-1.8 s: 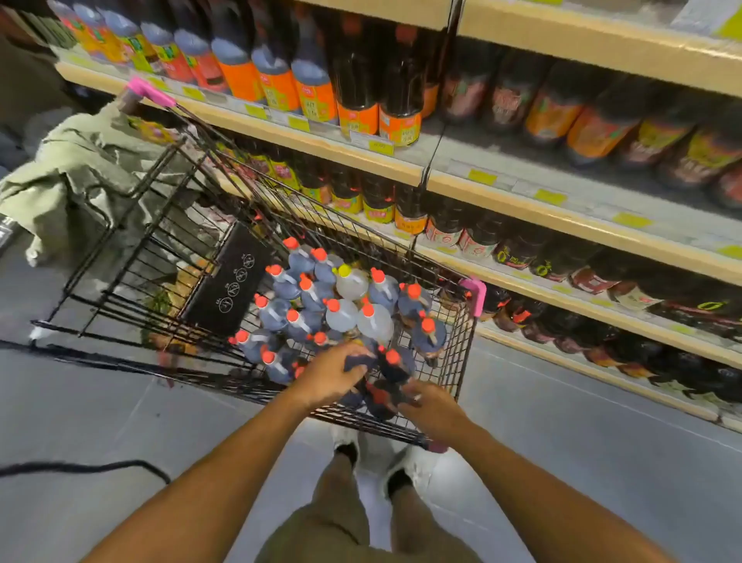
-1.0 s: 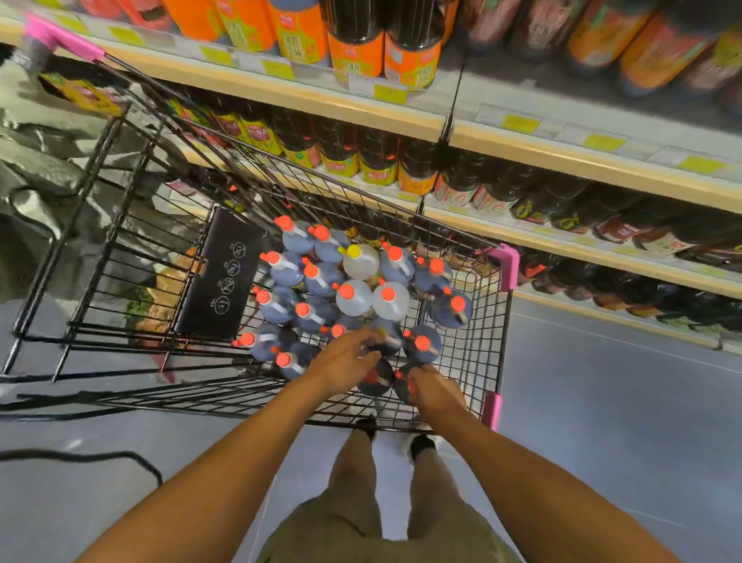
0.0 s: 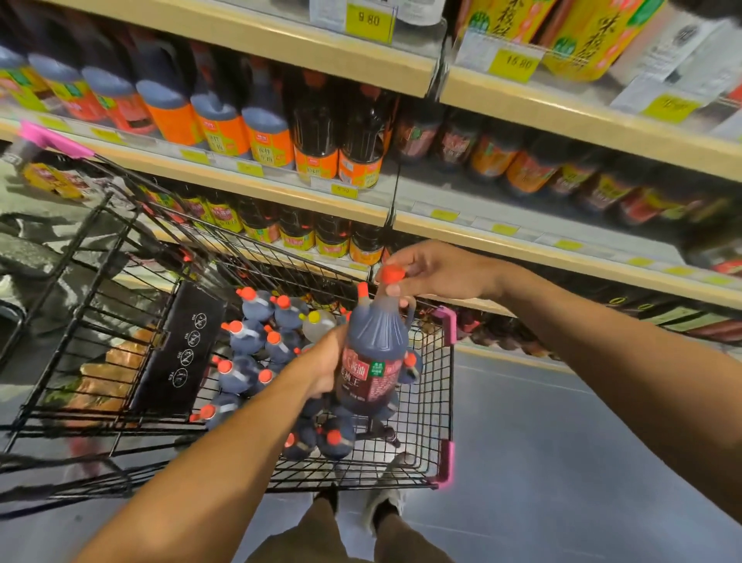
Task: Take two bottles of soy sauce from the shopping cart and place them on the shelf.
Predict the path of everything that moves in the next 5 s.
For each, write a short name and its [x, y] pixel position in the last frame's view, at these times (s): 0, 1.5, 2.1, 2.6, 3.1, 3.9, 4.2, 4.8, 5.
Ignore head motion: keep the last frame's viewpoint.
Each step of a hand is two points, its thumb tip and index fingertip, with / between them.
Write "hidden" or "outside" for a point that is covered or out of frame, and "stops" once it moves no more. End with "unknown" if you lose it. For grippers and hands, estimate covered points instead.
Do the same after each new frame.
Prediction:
soy sauce jug with dark red label: [372, 352] [328, 373] [323, 378] [347, 345] [377, 298] [416, 274] [439, 265] [409, 260] [398, 263]
soy sauce jug with dark red label: [386, 404] [379, 397] [386, 390] [428, 347] [462, 300] [490, 274] [498, 261] [473, 180] [454, 169]
left hand: [364, 313]/[392, 340] [322, 350]/[343, 364] [313, 353]/[334, 367] [323, 295]/[358, 322] [347, 253]/[394, 281] [413, 237]/[425, 263] [453, 245]/[439, 257] [409, 239]/[407, 252] [399, 244]/[396, 255]
right hand: [384, 292]/[385, 294] [369, 417]/[381, 382] [371, 412]/[389, 374] [425, 349]/[427, 317] [475, 276]/[449, 275] [473, 267]/[465, 254] [481, 255]/[472, 247] [465, 164]/[461, 168] [455, 139]/[449, 160]

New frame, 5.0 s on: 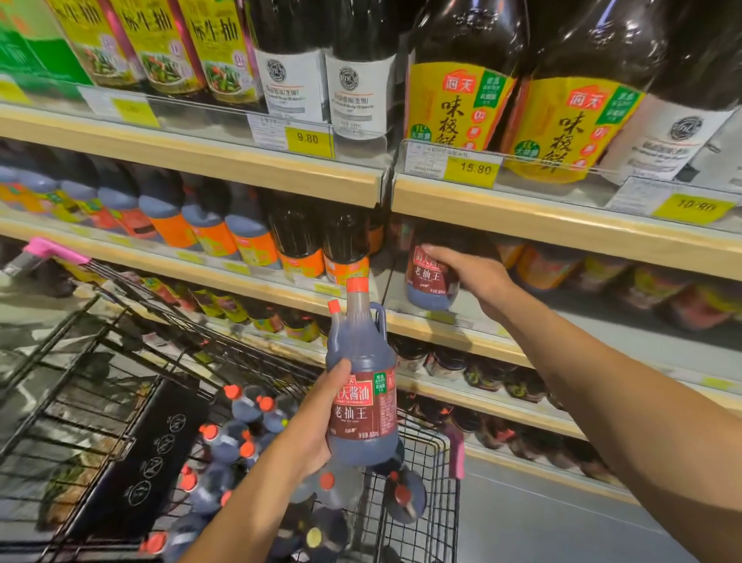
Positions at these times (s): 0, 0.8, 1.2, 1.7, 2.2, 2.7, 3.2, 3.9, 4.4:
soy sauce jug with dark red label: [361, 385] [342, 389] [355, 380] [415, 347] [459, 309] [459, 275] stops
soy sauce jug with dark red label: [432, 273] [403, 261] stops
left hand: [355, 367]/[370, 369] [330, 368]/[347, 373] [350, 357]/[365, 361] [415, 319]/[431, 330] [473, 281]/[463, 285] [438, 284]/[438, 263] [427, 301]/[427, 275] [422, 305]/[425, 282] [380, 381]/[399, 372]
right hand: [426, 244]/[436, 259] [388, 272]/[405, 280] [393, 279]/[404, 266] [437, 350]/[431, 335] [462, 315]/[462, 295] [457, 273]/[472, 294] [439, 291]/[448, 287] [444, 302]/[465, 283] [441, 397]/[457, 366]

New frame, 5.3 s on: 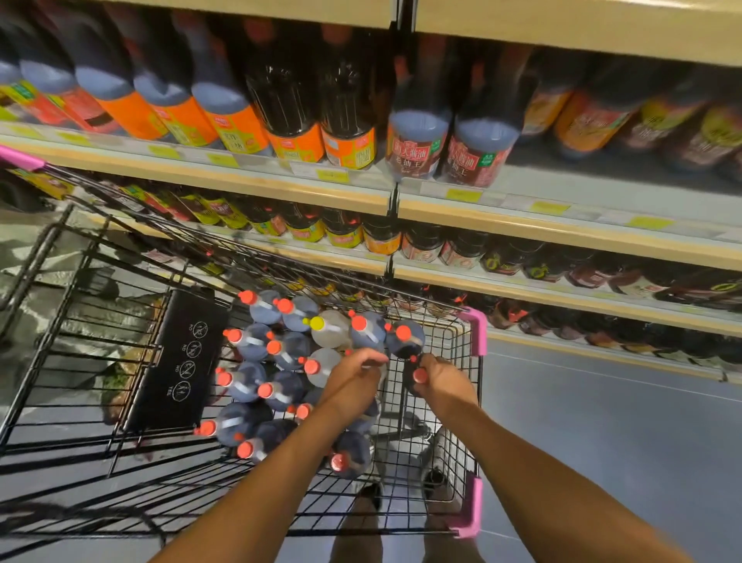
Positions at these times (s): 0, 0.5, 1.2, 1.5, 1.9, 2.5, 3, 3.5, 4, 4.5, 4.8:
soy sauce jug with orange label: [417, 376] [401, 374] [361, 361] [346, 356] [336, 360] [313, 367] [307, 355] [391, 337] [499, 334] [496, 334] [476, 341]
soy sauce jug with orange label: [405, 339] [405, 339] [405, 339] [405, 339] [404, 340] [403, 336] [410, 340] [486, 349] [599, 332] [600, 213] [569, 165]
left hand: [373, 368]/[390, 361] [361, 350]/[375, 350] [347, 321]/[370, 332] [327, 328]/[355, 335] [313, 335]/[336, 341] [291, 343]/[319, 343] [272, 319]/[321, 327] [360, 279]/[414, 300] [493, 289]/[516, 301] [471, 282]/[503, 303] [441, 311]/[477, 314]
right hand: [416, 380]/[423, 366] [414, 357]/[421, 357] [371, 282]/[368, 275] [427, 355]/[430, 359] [397, 364]/[421, 334] [385, 350]/[408, 320] [403, 351]/[416, 324] [492, 338]/[477, 310] [583, 333]/[577, 286] [592, 201]/[597, 177] [573, 132]/[567, 146]

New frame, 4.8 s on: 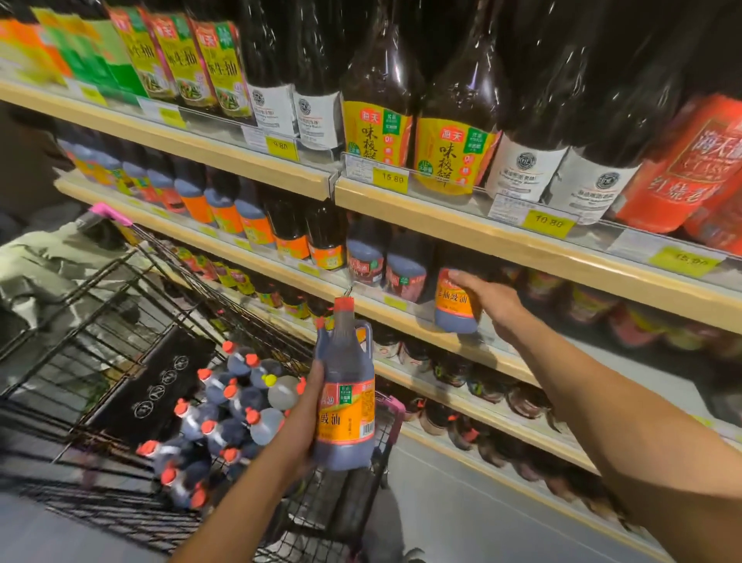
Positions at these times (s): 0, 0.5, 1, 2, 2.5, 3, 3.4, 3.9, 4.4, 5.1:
soy sauce jug with orange label: [344, 397] [339, 403] [355, 399] [483, 388] [501, 314] [494, 298] [494, 298] [493, 309] stops
soy sauce jug with orange label: [459, 296] [450, 286] stops
left hand: [322, 367]/[359, 382] [315, 374]/[347, 384] [339, 365]/[370, 380] [489, 356]/[497, 362] [481, 333]/[495, 309] [471, 331]/[469, 300] [473, 332]/[474, 304] [398, 360]/[411, 338] [270, 417]/[285, 401] [198, 464]/[209, 457]
right hand: [450, 274]/[462, 284] [440, 279]/[448, 289] [447, 296]/[463, 289] [480, 389]/[485, 375] [498, 311]/[508, 314] [485, 310]/[495, 314] [482, 316]/[488, 309] [468, 350]/[498, 320] [320, 430]/[331, 395] [245, 524]/[254, 517]

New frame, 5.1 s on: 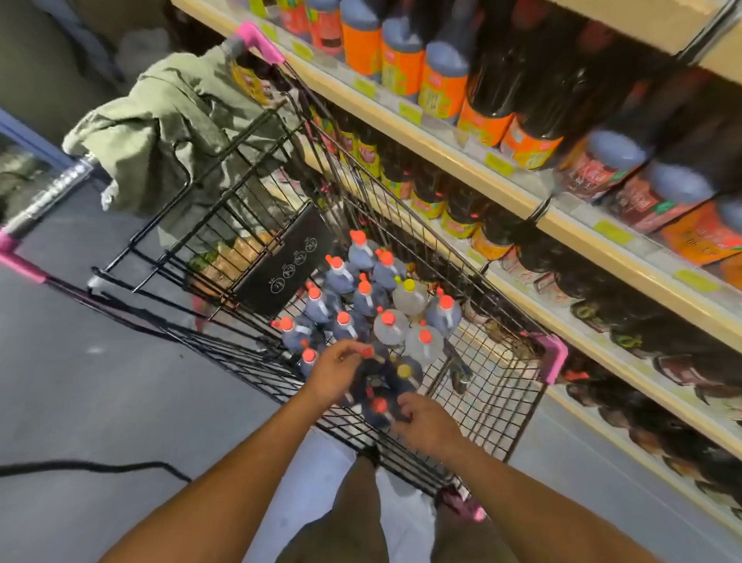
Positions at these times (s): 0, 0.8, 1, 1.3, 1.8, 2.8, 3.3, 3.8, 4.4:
soy sauce jug with yellow and brown label: [380, 411] [374, 399] [370, 376] [359, 342] [313, 330] [331, 328] [357, 327] [357, 331] [362, 338]
soy sauce jug with yellow and brown label: hidden [331, 385] [331, 385] [331, 385] [331, 385] [382, 411] [461, 376] [456, 371] [451, 369]
left hand: [353, 359]/[365, 356] [337, 343]/[347, 344] [338, 333]/[351, 337] [354, 309]/[371, 321] [285, 293]/[324, 302] [310, 289]/[348, 307] [339, 289]/[372, 309] [347, 293]/[376, 313] [352, 305]/[376, 319]
right hand: [392, 422]/[397, 415] [371, 392]/[374, 391] [368, 367]/[379, 363] [351, 283]/[354, 286] [358, 378]/[355, 383] [403, 436]/[403, 433] [471, 392]/[466, 404] [458, 383]/[462, 387] [432, 390]/[470, 366]

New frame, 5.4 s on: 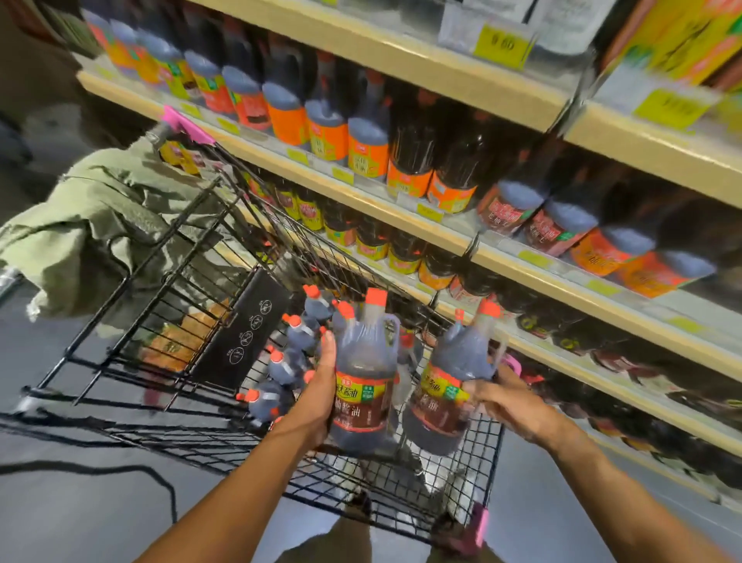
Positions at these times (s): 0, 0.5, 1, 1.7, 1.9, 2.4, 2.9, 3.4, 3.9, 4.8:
soy sauce jug with yellow and brown label: [364, 381] [398, 373] [531, 481] outside outside outside [738, 430] [727, 440] [670, 430] outside
soy sauce jug with yellow and brown label: [450, 385] [476, 385] outside outside outside outside outside outside outside outside
left hand: [336, 334]/[373, 349] [376, 325]/[417, 344] [529, 426]/[560, 454] outside outside outside outside/[733, 396] [712, 388]/[739, 411] [683, 398]/[648, 398] outside
right hand: [458, 388]/[450, 363] [498, 368]/[460, 359] [696, 544]/[603, 474] outside outside outside outside outside outside/[731, 294] outside

